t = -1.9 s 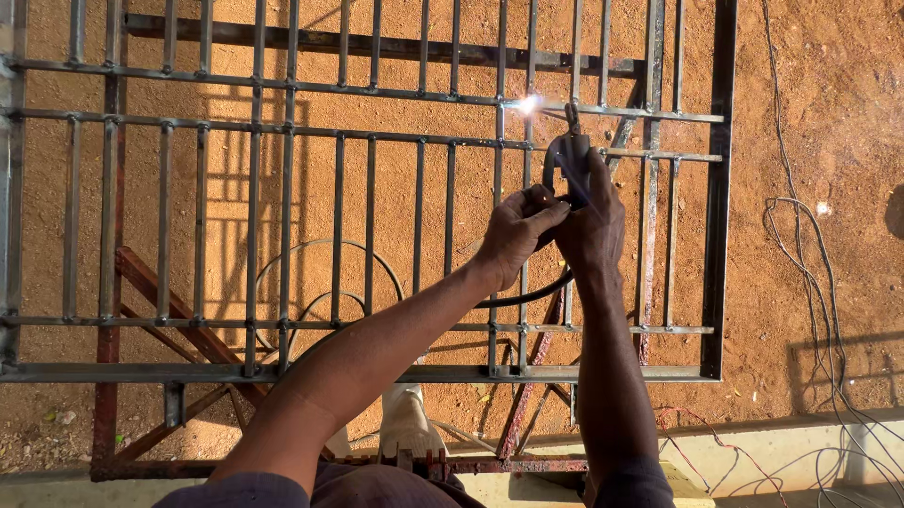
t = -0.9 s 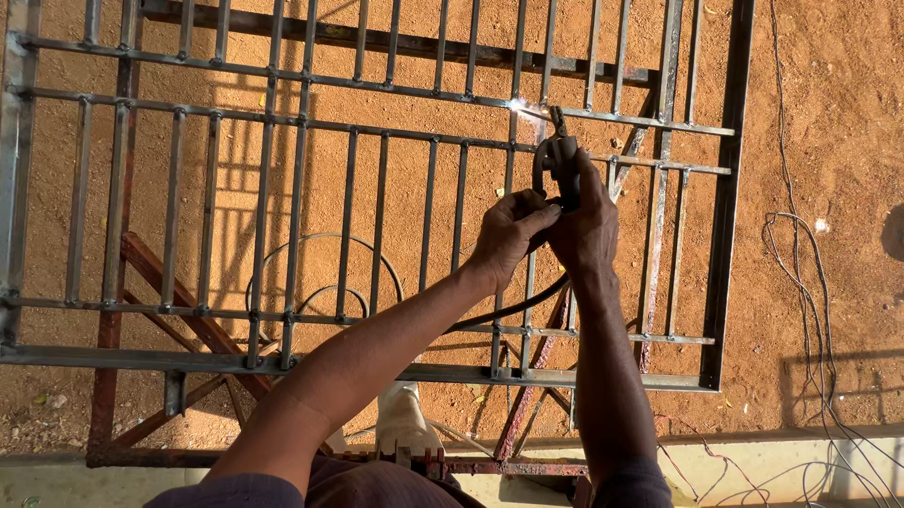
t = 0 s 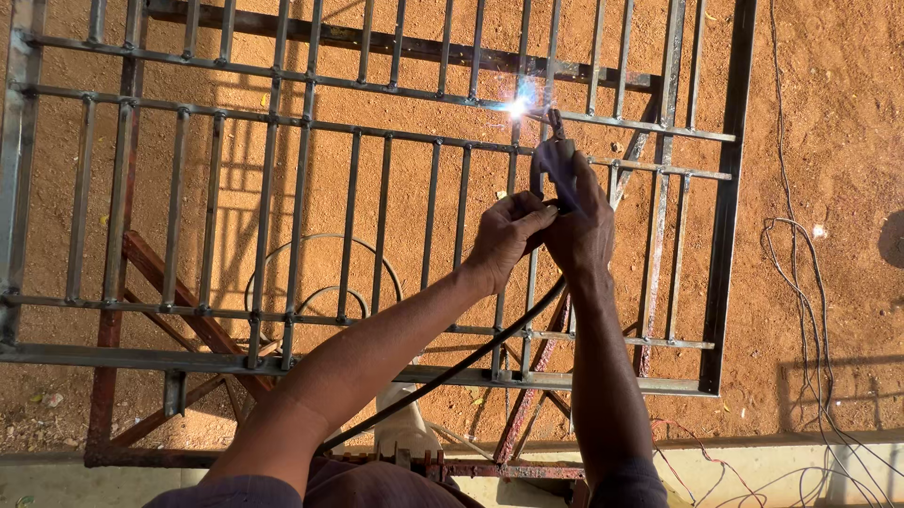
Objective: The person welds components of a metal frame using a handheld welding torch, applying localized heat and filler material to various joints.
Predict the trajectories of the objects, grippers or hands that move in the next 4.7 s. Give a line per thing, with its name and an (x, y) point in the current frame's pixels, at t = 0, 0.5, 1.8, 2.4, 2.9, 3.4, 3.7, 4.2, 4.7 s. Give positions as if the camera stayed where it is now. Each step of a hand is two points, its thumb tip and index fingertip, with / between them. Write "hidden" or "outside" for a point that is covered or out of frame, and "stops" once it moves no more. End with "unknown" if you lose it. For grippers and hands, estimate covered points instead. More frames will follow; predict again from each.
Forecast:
black welding electrode holder with rod and cable: (558, 172) (558, 172) (566, 187) (565, 188) (562, 187) (563, 189) (570, 187) (595, 195) (595, 198)
left hand: (552, 213)/(545, 216) (552, 211)/(546, 216) (560, 234)/(551, 230) (559, 234)/(549, 231) (558, 232)/(548, 235) (557, 233)/(547, 234) (562, 235)/(552, 235) (581, 239)/(572, 236) (581, 241)/(572, 240)
right hand: (537, 193)/(576, 155) (534, 196)/(577, 155) (544, 210)/(583, 171) (543, 215)/(569, 179) (539, 216)/(571, 172) (539, 217)/(579, 173) (540, 216)/(575, 172) (581, 216)/(618, 183) (581, 220)/(616, 187)

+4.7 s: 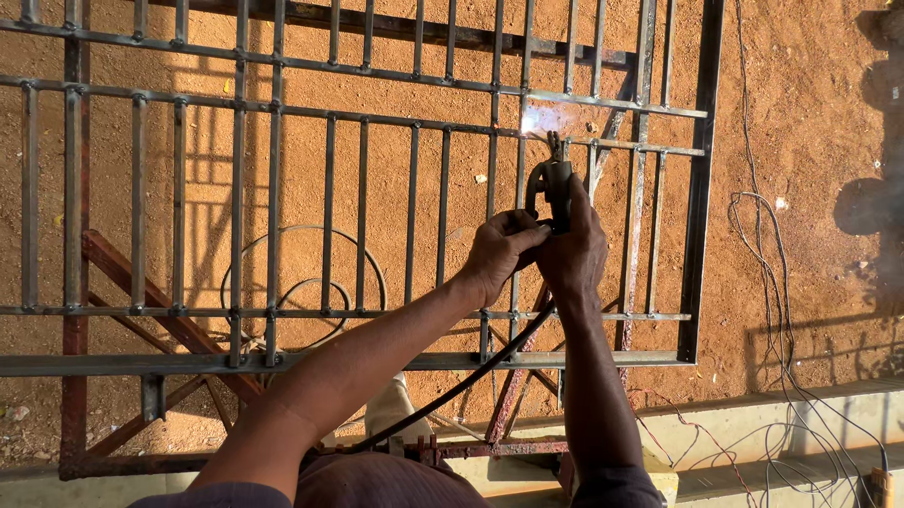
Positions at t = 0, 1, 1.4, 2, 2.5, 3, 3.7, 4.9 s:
black welding electrode holder with rod and cable: (557, 189) (557, 191) (557, 193) (563, 197) (524, 203) (396, 234) (441, 228) (536, 172)
left hand: (545, 232)/(537, 231) (546, 235)/(538, 235) (546, 236)/(538, 236) (542, 238)/(536, 235) (502, 245)/(497, 245) (377, 262)/(403, 268) (414, 253)/(436, 258) (512, 203)/(512, 206)
right hand: (544, 212)/(576, 178) (531, 216)/(573, 179) (529, 216)/(572, 179) (525, 222)/(579, 185) (485, 232)/(537, 188) (385, 283)/(412, 210) (422, 268)/(461, 205) (495, 194)/(548, 167)

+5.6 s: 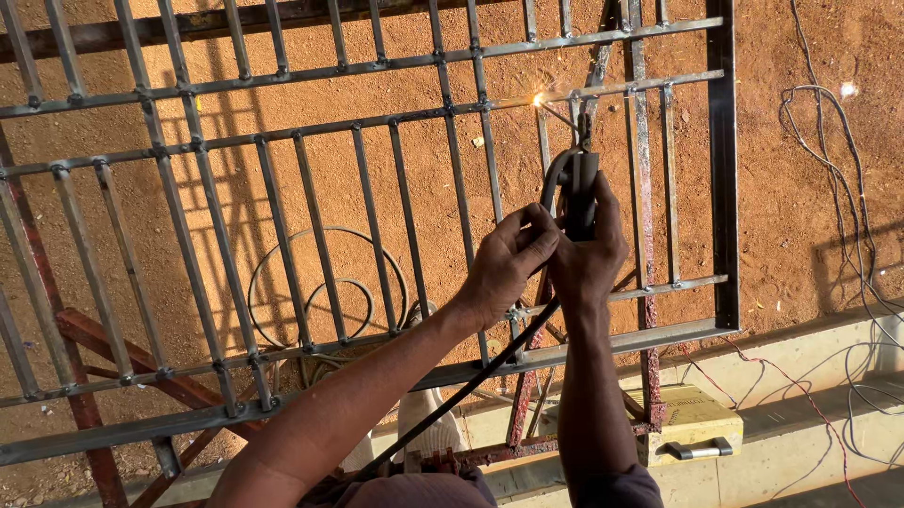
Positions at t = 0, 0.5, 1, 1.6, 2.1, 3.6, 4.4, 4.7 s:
black welding electrode holder with rod and cable: (579, 188) (578, 192) (580, 187) (646, 202) (591, 193) (773, 359) (740, 350) (740, 349)
left hand: (553, 234)/(556, 227) (553, 233)/(555, 229) (552, 239)/(555, 228) (605, 301)/(610, 259) (551, 306)/(558, 253) (736, 422)/(717, 337) (707, 415)/(674, 335) (707, 417)/(675, 336)
right hand: (534, 212)/(594, 175) (533, 214)/(590, 176) (537, 215)/(598, 177) (599, 219)/(653, 194) (568, 240)/(613, 193) (741, 367)/(789, 363) (718, 362)/(761, 354) (718, 364)/(760, 357)

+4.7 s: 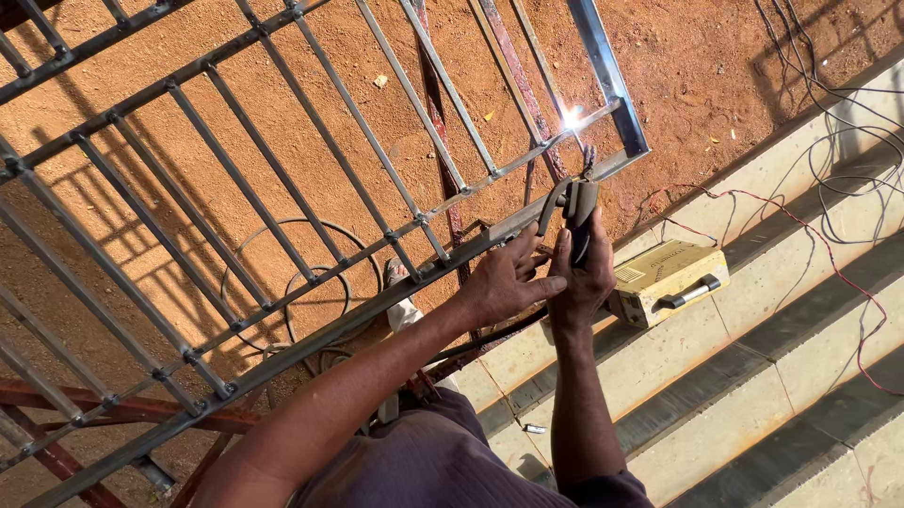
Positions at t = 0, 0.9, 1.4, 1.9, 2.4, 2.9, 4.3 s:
black welding electrode holder with rod and cable: (579, 210) (578, 212) (579, 217) (568, 225) (565, 225) (566, 228) (558, 217)
left hand: (561, 288)/(528, 222) (557, 290)/(526, 225) (554, 295)/(534, 228) (544, 299)/(525, 238) (542, 297)/(527, 239) (541, 300)/(528, 246) (535, 302)/(524, 243)
right hand: (568, 234)/(600, 211) (566, 235)/(597, 212) (566, 241)/(595, 216) (556, 246)/(586, 221) (555, 248)/(583, 222) (557, 250)/(583, 224) (555, 243)/(579, 215)

